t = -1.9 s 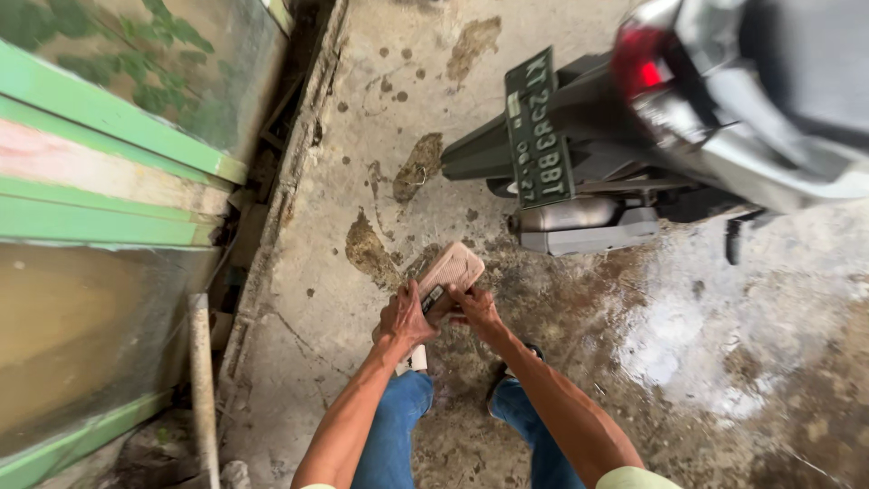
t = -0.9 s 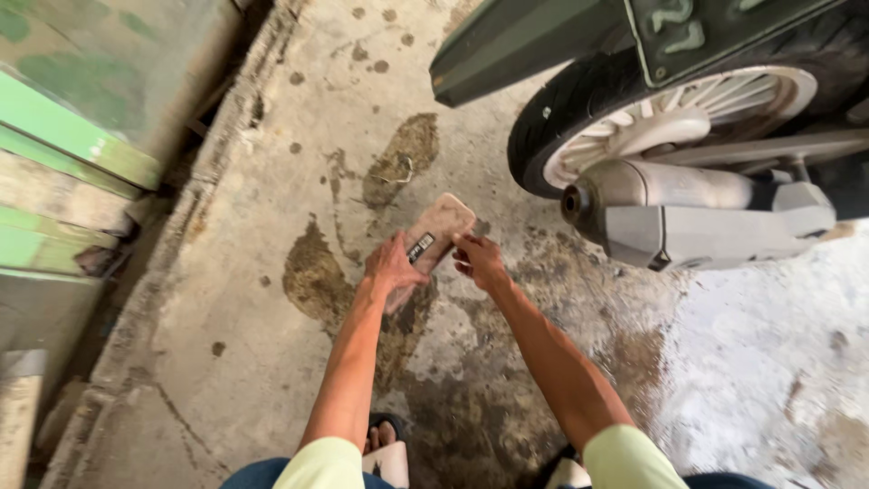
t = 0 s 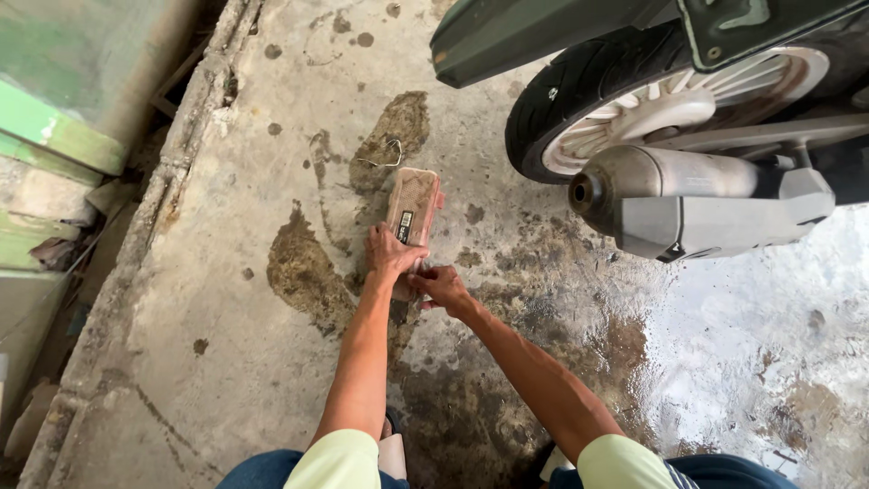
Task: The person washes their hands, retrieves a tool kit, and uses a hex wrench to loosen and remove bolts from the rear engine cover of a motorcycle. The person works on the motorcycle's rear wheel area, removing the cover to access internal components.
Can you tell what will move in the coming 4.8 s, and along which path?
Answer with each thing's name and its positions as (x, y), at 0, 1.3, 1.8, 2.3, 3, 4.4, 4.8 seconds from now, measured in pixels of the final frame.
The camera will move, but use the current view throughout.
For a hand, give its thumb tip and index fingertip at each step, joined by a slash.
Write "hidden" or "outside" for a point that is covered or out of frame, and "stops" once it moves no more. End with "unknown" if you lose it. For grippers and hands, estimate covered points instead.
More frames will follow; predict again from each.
red socket set case with dusty lid: (411, 224) (395, 228) stops
black socket: hidden (417, 227) (417, 227) (417, 227) (420, 228) (380, 207) (379, 202)
left hand: (430, 250)/(378, 217) (342, 230)/(325, 219) (367, 224)/(361, 200) (394, 243)/(386, 217) (408, 235)/(401, 215) (381, 214)/(377, 203) (381, 207)/(377, 201)
right hand: (409, 274)/(412, 278) (440, 242)/(436, 233) (429, 231)/(425, 223) (420, 226)/(423, 224) (421, 223)/(422, 213) (395, 192)/(404, 180) (413, 217)/(412, 212)

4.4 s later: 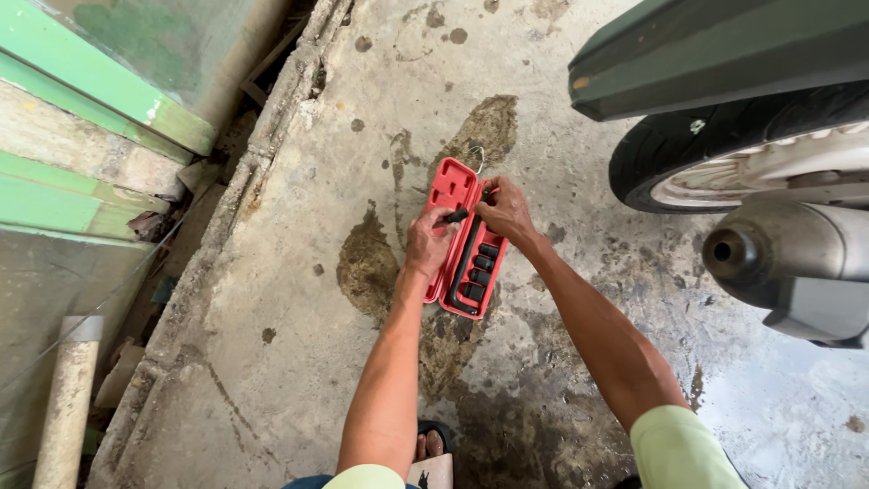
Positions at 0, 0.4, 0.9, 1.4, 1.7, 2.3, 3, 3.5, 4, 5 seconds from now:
black L-shaped wrench handle: (467, 251) (475, 251) (469, 250) (463, 256) (461, 256) (469, 263) (540, 308) (613, 309) (673, 364) (772, 457)
black socket: (455, 217) (454, 213) (455, 211) (453, 211) (455, 212) (453, 207) (482, 164) (508, 152) (539, 166) (592, 213)
left hand: (455, 225)/(452, 213) (457, 219)/(452, 211) (458, 215)/(455, 211) (456, 217)/(454, 213) (457, 220)/(456, 209) (455, 216)/(452, 207) (477, 177)/(481, 167) (502, 164)/(510, 149) (536, 183)/(533, 163) (594, 227)/(589, 202)
right hand: (474, 205)/(484, 192) (490, 234)/(488, 227) (469, 260)/(453, 242) (478, 221)/(483, 207) (476, 213)/(486, 188) (485, 201)/(485, 207) (542, 290)/(550, 297) (573, 284)/(573, 275) (587, 287)/(590, 274) (651, 278)/(626, 261)

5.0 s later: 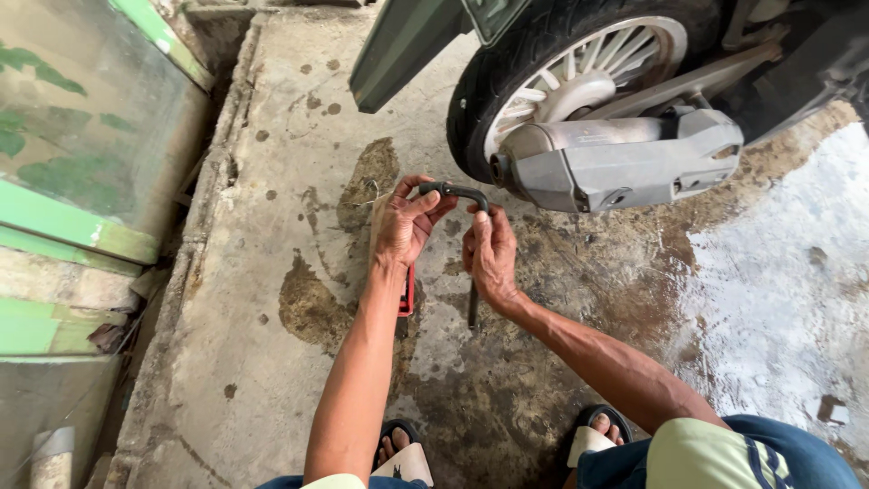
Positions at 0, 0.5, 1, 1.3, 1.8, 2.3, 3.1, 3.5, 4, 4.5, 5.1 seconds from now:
black L-shaped wrench handle: (479, 251) (479, 253) (479, 259) (482, 266) (477, 278) (457, 293) (585, 265) (582, 274) (582, 292) (598, 281) (715, 178)
black socket: (433, 189) (433, 192) (437, 207) (440, 215) (447, 222) (451, 218) (569, 162) (555, 197) (532, 232) (543, 213) (780, 106)
left hand: (434, 196)/(426, 181) (436, 202)/(428, 184) (433, 179)/(441, 204) (429, 186)/(441, 213) (436, 191)/(440, 223) (447, 182)/(446, 201) (552, 129)/(575, 157) (553, 147)/(559, 198) (535, 145)/(588, 226) (527, 129)/(604, 147) (672, 187)/(658, 202)
right hand: (481, 216)/(468, 214) (481, 207)/(464, 223) (469, 216)/(462, 229) (465, 221)/(466, 240) (463, 226)/(465, 245) (476, 218)/(463, 245) (628, 183)/(602, 217) (604, 208)/(585, 239) (578, 237)/(578, 265) (618, 219)/(601, 251) (808, 140)/(774, 154)

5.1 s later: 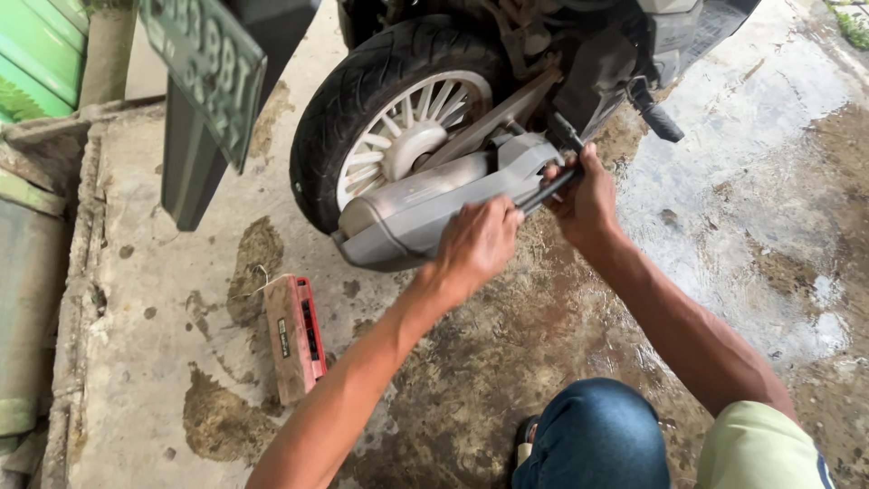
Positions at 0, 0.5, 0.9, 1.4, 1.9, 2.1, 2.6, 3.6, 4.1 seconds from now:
black L-shaped wrench handle: (538, 197) (559, 136) (553, 127) (567, 123) (551, 130) (553, 128) (531, 152) (544, 155) (525, 234)
black socket: (562, 128) (581, 101) (575, 99) hidden hidden hidden hidden (588, 103) (548, 176)
left hand: (507, 214)/(501, 229) (548, 143)/(530, 150) (547, 130)/(531, 138) (573, 125)/(558, 118) (536, 140)/(526, 122) (534, 139)/(523, 131) (517, 168)/(498, 160) (513, 185)/(499, 186) (507, 258)/(491, 257)
right hand: (595, 148)/(574, 166) (591, 112)/(583, 122) (585, 108)/(579, 114) (586, 109)/(586, 110) (584, 102)/(572, 118) (598, 86)/(581, 123) (517, 69)/(513, 100) (589, 120)/(582, 127) (565, 206)/(554, 210)

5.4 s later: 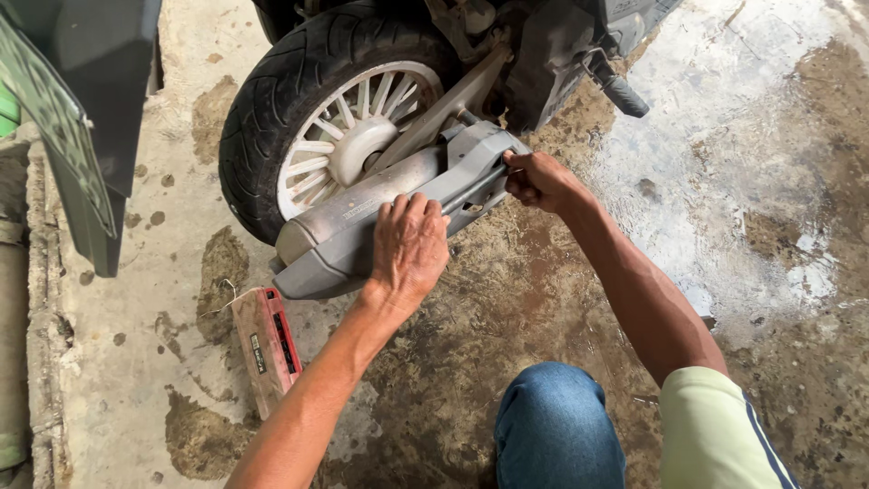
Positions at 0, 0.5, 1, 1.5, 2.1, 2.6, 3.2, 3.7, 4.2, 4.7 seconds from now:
black L-shaped wrench handle: (470, 189) (509, 139) (481, 159) (466, 181) (466, 182) (467, 186) (478, 181) (473, 181) (475, 186) (503, 155)
left hand: (446, 215)/(433, 212) (518, 128)/(510, 117) (477, 151)/(470, 154) (489, 170)/(490, 161) (485, 184)/(487, 178) (470, 197)/(469, 181) (465, 196)/(457, 194) (459, 201)/(440, 205) (459, 204)/(446, 207) (501, 165)/(488, 168)
right hand: (510, 154)/(509, 176) (514, 147)/(519, 165) (514, 138)/(512, 169) (444, 87)/(412, 42) (398, 128)/(382, 129) (406, 158)/(374, 143) (519, 153)/(512, 162) (505, 172)/(504, 151) (513, 166)/(505, 156) (522, 178)/(519, 165)

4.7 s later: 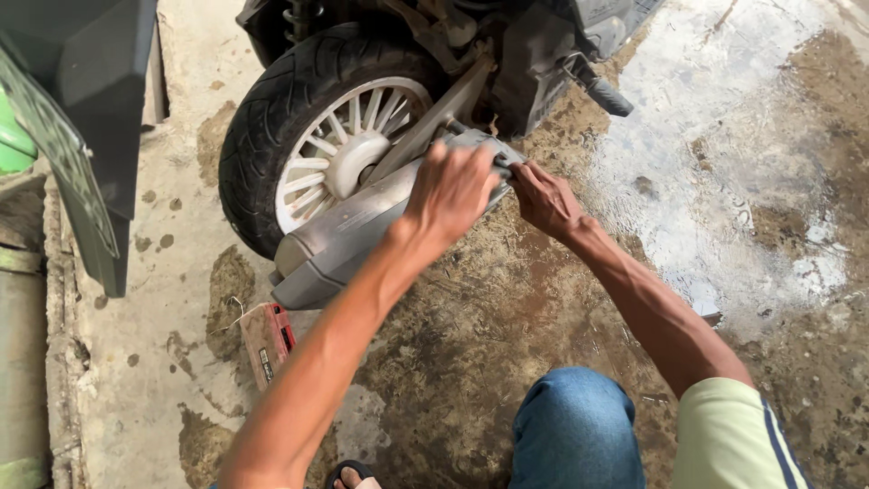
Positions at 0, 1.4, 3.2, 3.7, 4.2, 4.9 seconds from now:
black L-shaped wrench handle: (494, 162) (523, 111) (529, 124) (522, 112) (490, 139) (469, 184)
left hand: (491, 171)/(479, 174) (540, 88)/(534, 84) unknown
right hand: (515, 182)/(511, 170) (513, 163)/(508, 157) (506, 148)/(512, 146) (509, 160)/(511, 158) (503, 160)/(502, 148) (494, 179)/(496, 157)

